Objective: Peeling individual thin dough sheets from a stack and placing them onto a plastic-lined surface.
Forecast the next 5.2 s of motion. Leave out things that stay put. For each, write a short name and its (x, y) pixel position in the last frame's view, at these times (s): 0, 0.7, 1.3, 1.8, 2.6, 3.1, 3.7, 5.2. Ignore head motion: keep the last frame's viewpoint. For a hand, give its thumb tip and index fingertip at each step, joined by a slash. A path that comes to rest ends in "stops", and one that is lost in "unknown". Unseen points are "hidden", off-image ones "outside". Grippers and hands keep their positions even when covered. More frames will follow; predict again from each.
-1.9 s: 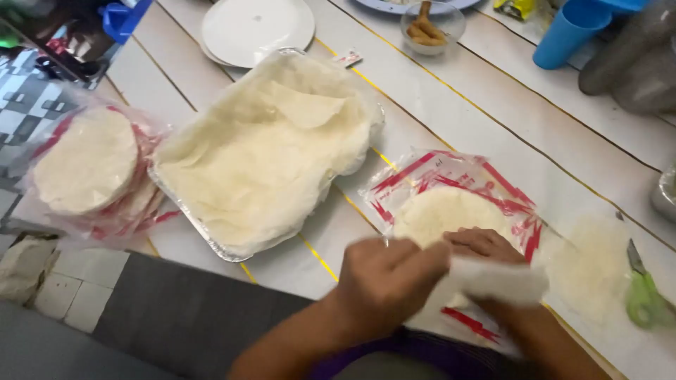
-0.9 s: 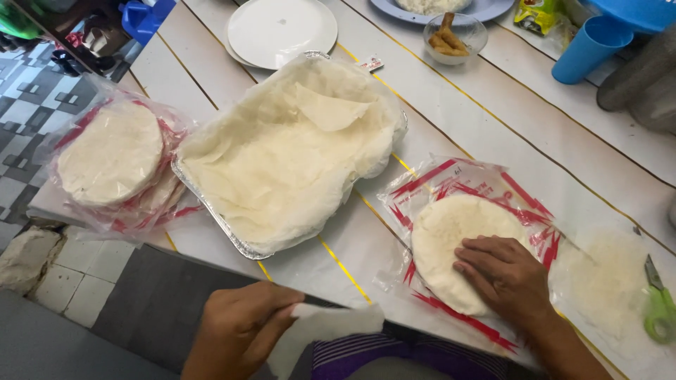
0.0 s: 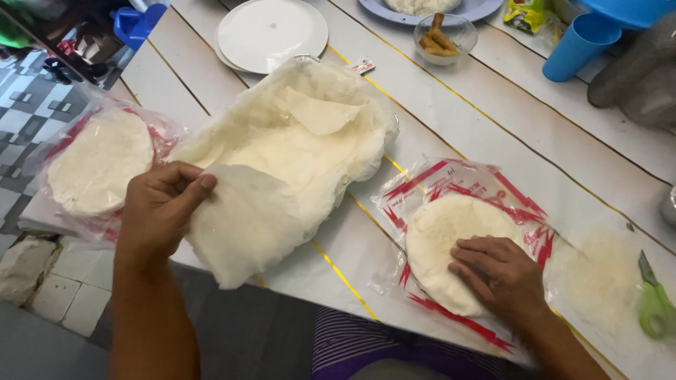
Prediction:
thin translucent dough sheet: (245, 220) (251, 214) (249, 213) (254, 209) (254, 209) (254, 209) (254, 209) hidden
left hand: (213, 177)/(213, 185) (250, 176)/(245, 186) (268, 178)/(263, 176) (278, 191)/(267, 171) (235, 210)/(240, 190) (247, 268)/(236, 235) (272, 274)/(250, 232) (416, 301)/(416, 276)
right hand: (451, 264)/(453, 252) (449, 264)/(451, 252) (450, 264)/(451, 252) (449, 263)/(450, 249) (448, 262)/(449, 250) (448, 262)/(450, 252) (451, 264)/(451, 252) (483, 319)/(503, 289)

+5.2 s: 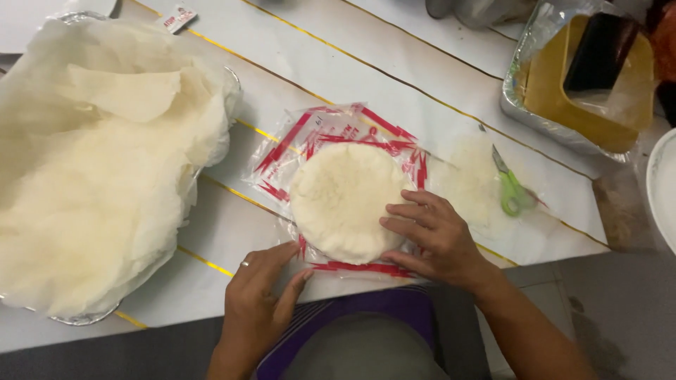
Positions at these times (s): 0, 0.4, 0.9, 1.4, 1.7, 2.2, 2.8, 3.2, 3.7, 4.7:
left hand: (307, 271)/(298, 248) (329, 255)/(320, 235) (346, 248)/(338, 230) (344, 242)/(339, 230) (344, 239)/(337, 226) (336, 250)/(324, 227) (340, 248)/(328, 221) (342, 244)/(328, 222) (360, 253)/(347, 237) (358, 256)/(346, 235)
right hand: (380, 257)/(385, 223) (369, 257)/(376, 225) (364, 254)/(370, 218) (356, 246)/(358, 217) (354, 250)/(353, 223) (355, 240)/(354, 221) (361, 249)/(351, 219) (358, 245)/(354, 219) (389, 249)/(393, 218) (374, 250)/(383, 237)

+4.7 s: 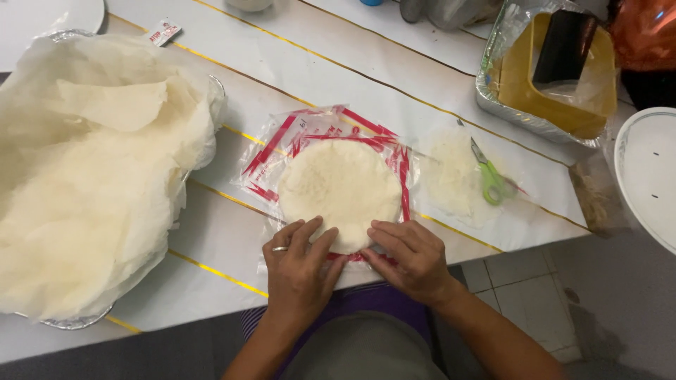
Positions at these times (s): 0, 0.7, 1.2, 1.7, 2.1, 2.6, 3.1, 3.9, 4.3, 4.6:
left hand: (347, 254)/(334, 233) (337, 242)/(331, 228) (342, 234)/(339, 224) (342, 229)/(340, 218) (336, 219)/(332, 209) (325, 223)/(320, 207) (329, 222)/(331, 207) (332, 226)/(325, 203) (340, 223)/(335, 197) (337, 226)/(335, 203)
right hand: (361, 247)/(370, 233) (367, 236)/(374, 222) (367, 232)/(375, 218) (360, 242)/(367, 213) (362, 226)/(355, 211) (362, 216)/(356, 206) (384, 211)/(381, 192) (382, 197)/(379, 197) (381, 196)/(377, 197) (386, 205)/(381, 203)

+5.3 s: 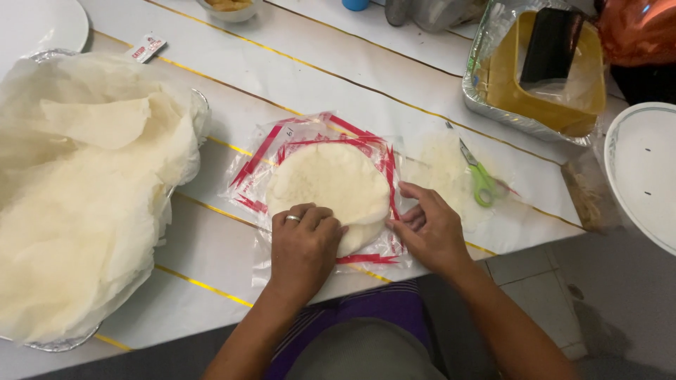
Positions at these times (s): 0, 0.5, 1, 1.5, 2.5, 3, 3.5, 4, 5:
round stack of dough sheets: (330, 204) (332, 214) (334, 216) (334, 220) (328, 223) stops
clear plastic wrapper with red print: (357, 260) (353, 278) (352, 277) (350, 278) (341, 277) stops
left hand: (342, 225)/(336, 226) (336, 241)/(331, 239) (332, 236)/(331, 234) (327, 230)/(328, 231) (319, 247)/(313, 214) (312, 234)/(308, 227) (304, 226)/(307, 224) (299, 247)/(296, 219) (319, 232)/(322, 225)
right hand: (390, 224)/(402, 186) (384, 248)/(396, 212) (374, 233)/(371, 228) (371, 223)/(371, 222) (354, 228)/(357, 216) (344, 228)/(345, 224) (348, 221)/(346, 220) (335, 225)/(332, 220) (361, 228)/(356, 218)

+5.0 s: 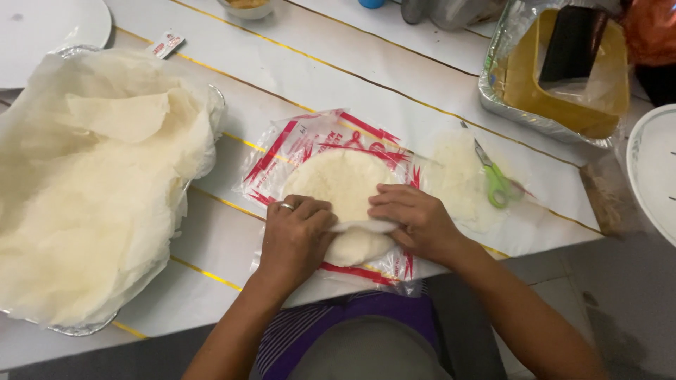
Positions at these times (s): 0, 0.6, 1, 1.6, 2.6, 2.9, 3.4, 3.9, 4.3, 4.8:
thin translucent dough sheet: (344, 197) (347, 196) (351, 200) (346, 213) (346, 213) (347, 211) (353, 213) (362, 209) (374, 225) (373, 224)
round stack of dough sheets: (344, 222) (348, 225) (349, 228) (342, 235) stops
clear plastic wrapper with red print: (355, 272) (357, 274) (355, 281) (348, 297) stops
left hand: (332, 227)/(335, 221) (335, 216)/(333, 218) (330, 214)/(329, 216) (344, 234)/(346, 231) (333, 203)/(333, 206) (330, 202)/(328, 204) (337, 214)/(334, 202) (367, 236)/(369, 221) (366, 221)/(359, 221) (363, 213)/(357, 215)
right hand: (374, 224)/(370, 214) (374, 211)/(371, 207) (378, 229)/(382, 218) (368, 242)/(371, 238) (370, 213)/(374, 216) (369, 207)/(370, 210) (389, 228)/(390, 198) (391, 243)/(402, 218) (386, 250)/(387, 240) (382, 252)/(387, 232)

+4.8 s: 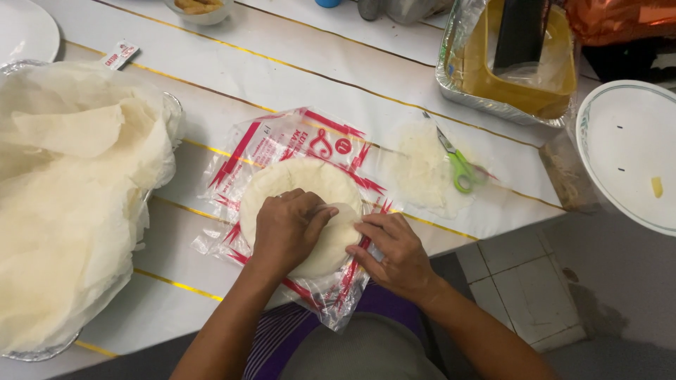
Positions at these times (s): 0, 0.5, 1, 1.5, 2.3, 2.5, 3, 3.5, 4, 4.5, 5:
thin translucent dough sheet: (339, 218) (331, 211) (320, 212) (315, 203) (316, 203) (321, 206) (320, 203) (310, 200) stops
left hand: (329, 209)/(324, 211) (328, 212)/(323, 209) (304, 211)/(304, 208) (298, 197)/(298, 198) (305, 204)/(299, 195) (308, 210)/(305, 204) (301, 198)/(299, 200) (292, 194)/(290, 201) (287, 191)/(286, 201) (287, 197)/(285, 205) (288, 190)/(287, 197)
right hand: (349, 245)/(354, 225) (343, 223)/(343, 199) (337, 215)/(336, 210) (336, 205)/(339, 202) (333, 213)/(332, 198) (337, 216)/(331, 192) (337, 204)/(337, 203) (334, 194)/(335, 190) (332, 201)/(332, 188) (352, 192)/(351, 160) (368, 208)/(366, 193)

